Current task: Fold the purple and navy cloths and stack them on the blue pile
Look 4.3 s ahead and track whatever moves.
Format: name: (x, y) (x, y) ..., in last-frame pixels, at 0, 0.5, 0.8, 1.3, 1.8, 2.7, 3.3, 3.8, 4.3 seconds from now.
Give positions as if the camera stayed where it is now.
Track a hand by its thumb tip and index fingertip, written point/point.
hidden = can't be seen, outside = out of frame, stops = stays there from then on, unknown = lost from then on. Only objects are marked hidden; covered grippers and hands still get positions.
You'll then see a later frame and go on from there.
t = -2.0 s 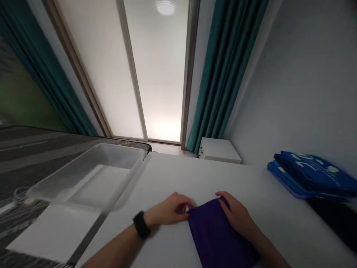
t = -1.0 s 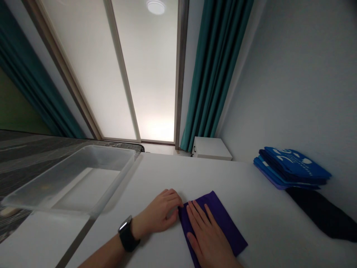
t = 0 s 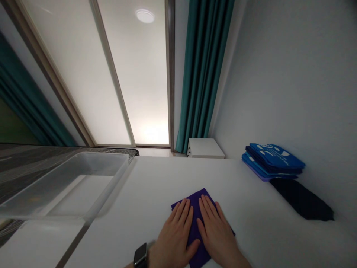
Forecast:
purple cloth: (200, 226) (196, 222) (195, 221) (193, 219) (194, 220) (192, 215) (192, 204) stops
left hand: (196, 244)/(196, 209) (186, 219)/(190, 196) (198, 227)/(196, 199) (192, 229)/(192, 197) (177, 226)/(185, 203) (173, 234)/(181, 233) (183, 180)/(182, 179) (178, 200)/(181, 189) (173, 219)/(176, 213)
right hand: (199, 218)/(198, 200) (201, 211)/(199, 197) (198, 209)/(196, 193) (197, 209)/(199, 193) (206, 210)/(201, 198) (216, 237)/(208, 237) (203, 182)/(203, 184) (206, 189)/(202, 184) (211, 224)/(208, 227)

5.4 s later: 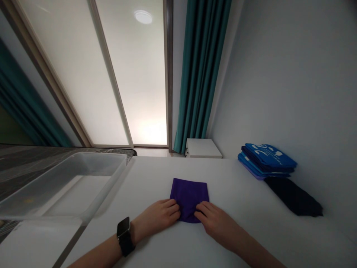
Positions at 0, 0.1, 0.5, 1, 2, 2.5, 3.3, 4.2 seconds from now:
purple cloth: (189, 199) (189, 199) (190, 197) (216, 209) (267, 171) (278, 148) (265, 148) (265, 145)
right hand: (201, 219)/(194, 217) (200, 216)/(192, 214) (198, 211)/(192, 209) (222, 198)/(216, 200) (269, 165)/(262, 164) (275, 137)/(270, 138) (269, 142)/(261, 137) (262, 141)/(258, 138)

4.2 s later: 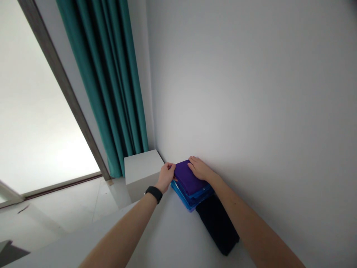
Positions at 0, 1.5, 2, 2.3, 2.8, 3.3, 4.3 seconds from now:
left hand: (177, 163)/(176, 167) (171, 164)/(173, 165) (198, 180)/(192, 167) (193, 174)/(190, 164) (176, 169)/(175, 161) (186, 180)/(187, 171) (183, 183)/(182, 169)
right hand: (189, 164)/(187, 159) (210, 177)/(198, 166) (192, 165)/(188, 159) (191, 165)/(187, 159) (191, 165)/(188, 159) (206, 147)/(198, 141) (193, 170)/(190, 160)

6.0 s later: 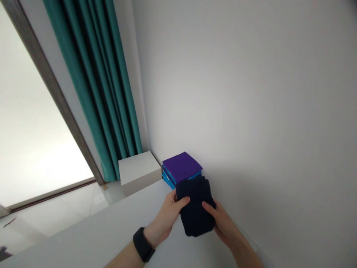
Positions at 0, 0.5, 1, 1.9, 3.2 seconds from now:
navy cloth: (196, 206) (180, 158) (179, 163) (179, 164) (181, 166)
left hand: (191, 198)/(191, 190) (165, 162)/(169, 162) (166, 165)/(167, 166) (171, 165)/(169, 163) (162, 175)/(166, 170)
right hand: (203, 202)/(196, 196) (189, 163)/(183, 158) (191, 166)/(180, 158) (175, 162)/(175, 154) unknown

